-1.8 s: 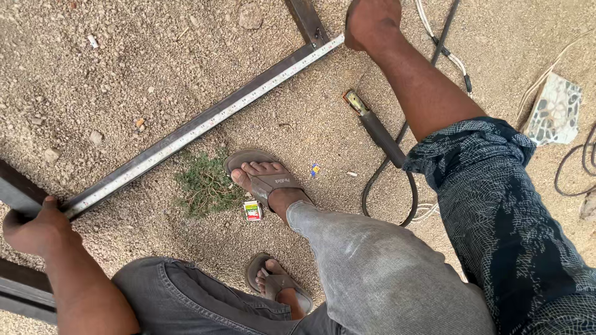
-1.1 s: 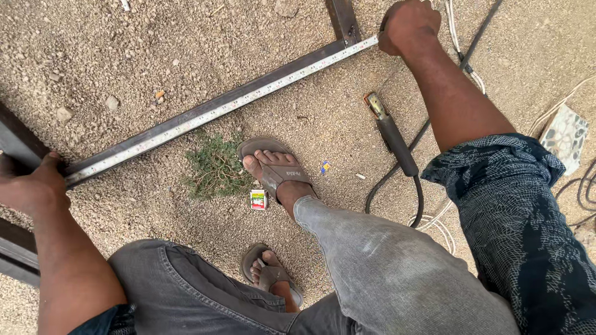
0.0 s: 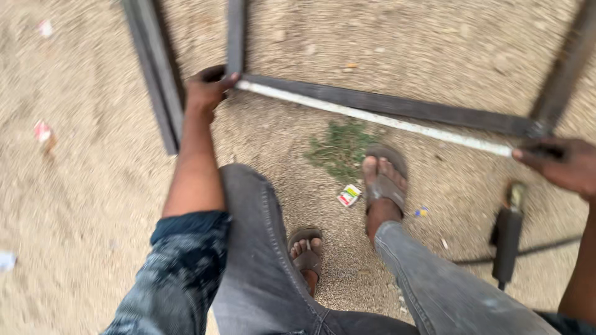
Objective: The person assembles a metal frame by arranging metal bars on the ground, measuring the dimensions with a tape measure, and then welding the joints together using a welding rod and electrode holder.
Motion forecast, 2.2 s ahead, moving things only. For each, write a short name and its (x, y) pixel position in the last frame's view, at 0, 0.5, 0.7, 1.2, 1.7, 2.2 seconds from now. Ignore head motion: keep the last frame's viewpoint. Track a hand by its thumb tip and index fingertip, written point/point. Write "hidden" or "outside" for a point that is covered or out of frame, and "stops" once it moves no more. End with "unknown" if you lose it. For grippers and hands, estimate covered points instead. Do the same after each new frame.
tape measure: (377, 118) (334, 89) (427, 103) (401, 107) (370, 100) (319, 92)
left hand: (232, 76)/(223, 69) (225, 42)/(217, 44) (361, 124)/(354, 74) (319, 92)/(312, 86) (253, 87)/(246, 82) (211, 77)/(212, 73)
right hand: (513, 155)/(526, 154) (428, 156)/(433, 157) (406, 127)/(407, 126) (457, 121)/(453, 124) (462, 116)/(460, 123) (344, 104)/(351, 104)

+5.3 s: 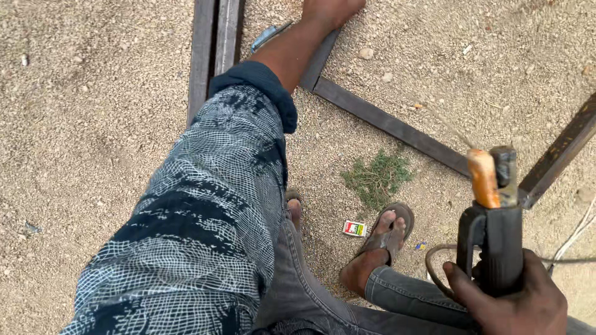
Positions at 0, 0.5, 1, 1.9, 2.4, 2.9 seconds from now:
welding electrode holder with rod: (495, 233) (483, 232) (460, 240) (452, 250) (451, 250) (441, 241)
dark square steel tube: hidden hidden (335, 35) (333, 47) (331, 49) (321, 50)
right hand: (455, 277)/(495, 256) (441, 275)/(484, 255) (425, 281)/(467, 259) (416, 291)/(461, 263) (411, 286)/(458, 264) (404, 280)/(445, 254)

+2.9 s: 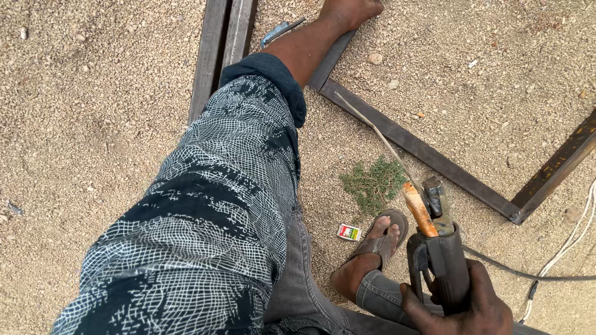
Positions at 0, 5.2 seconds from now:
welding electrode holder with rod: (441, 249) (419, 239)
right hand: (407, 285)/(449, 260) (388, 273)/(429, 245)

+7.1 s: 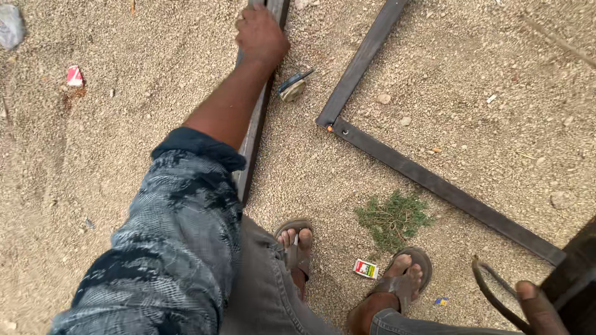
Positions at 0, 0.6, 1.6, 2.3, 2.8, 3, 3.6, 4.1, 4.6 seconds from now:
tape measure: (292, 87) (289, 88) hidden hidden hidden outside outside outside (269, 114)
welding electrode holder with rod: (564, 313) outside outside outside outside outside outside outside outside
square steel tube with seam: (261, 98) (271, 117) hidden hidden hidden outside outside outside (474, 221)
left hand: (280, 37)/(254, 8) (295, 107)/(292, 67) unknown

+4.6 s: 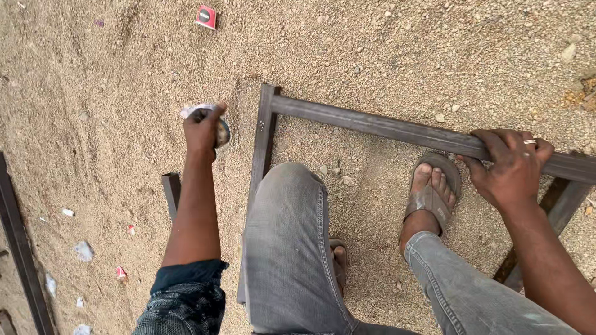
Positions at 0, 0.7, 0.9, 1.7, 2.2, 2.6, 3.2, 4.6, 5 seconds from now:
tape measure: (214, 128) (233, 161) (238, 168) stops
square steel tube with seam: (433, 139) (404, 144) (401, 144) (417, 143) (417, 138) (418, 140) (424, 143) (404, 144) (411, 147)
left hand: (224, 106)/(221, 113) (270, 133)/(252, 94) (276, 125)/(276, 103) (281, 130)/(278, 105) (277, 126)/(274, 98) (282, 128)/(274, 90) (276, 126)/(266, 100) (280, 135)/(275, 111) (281, 137)/(280, 105)
right hand: (464, 161)/(479, 142) (439, 168)/(450, 144) (461, 174)/(485, 144) (539, 183)/(561, 167) (547, 181)/(556, 172) unknown

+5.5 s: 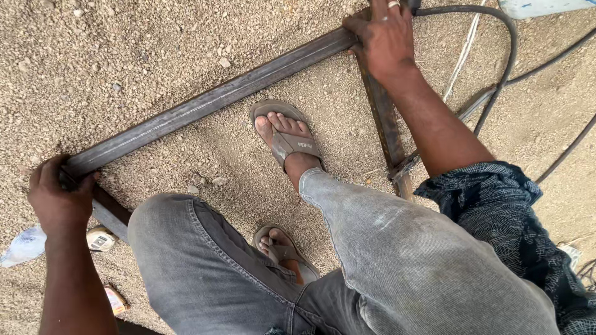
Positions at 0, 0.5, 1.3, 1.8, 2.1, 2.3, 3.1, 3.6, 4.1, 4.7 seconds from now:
tape measure: (101, 240) (101, 240) (101, 240) (101, 240) (101, 240) (101, 240) (101, 240) (101, 240) (96, 248) (255, 121)
square steel tube with seam: (214, 100) (209, 88) (209, 101) (219, 105) (213, 86) (213, 98) (216, 102) (225, 95) (232, 97) (277, 80)
left hand: (96, 180)/(66, 167) (93, 181)/(71, 162) (93, 181)/(67, 160) (100, 186)/(74, 167) (96, 177)/(68, 159) (97, 181)/(56, 166) (94, 184)/(67, 173) (85, 189)/(47, 172) (121, 235)/(77, 248) (260, 118)/(246, 105)
right hand: (353, 51)/(350, 23) (353, 20)/(346, 11) (354, 32)/(343, 20) (367, 43)/(355, 29) (355, 45)/(351, 17) (352, 48)/outside (349, 55)/(349, 22) unknown

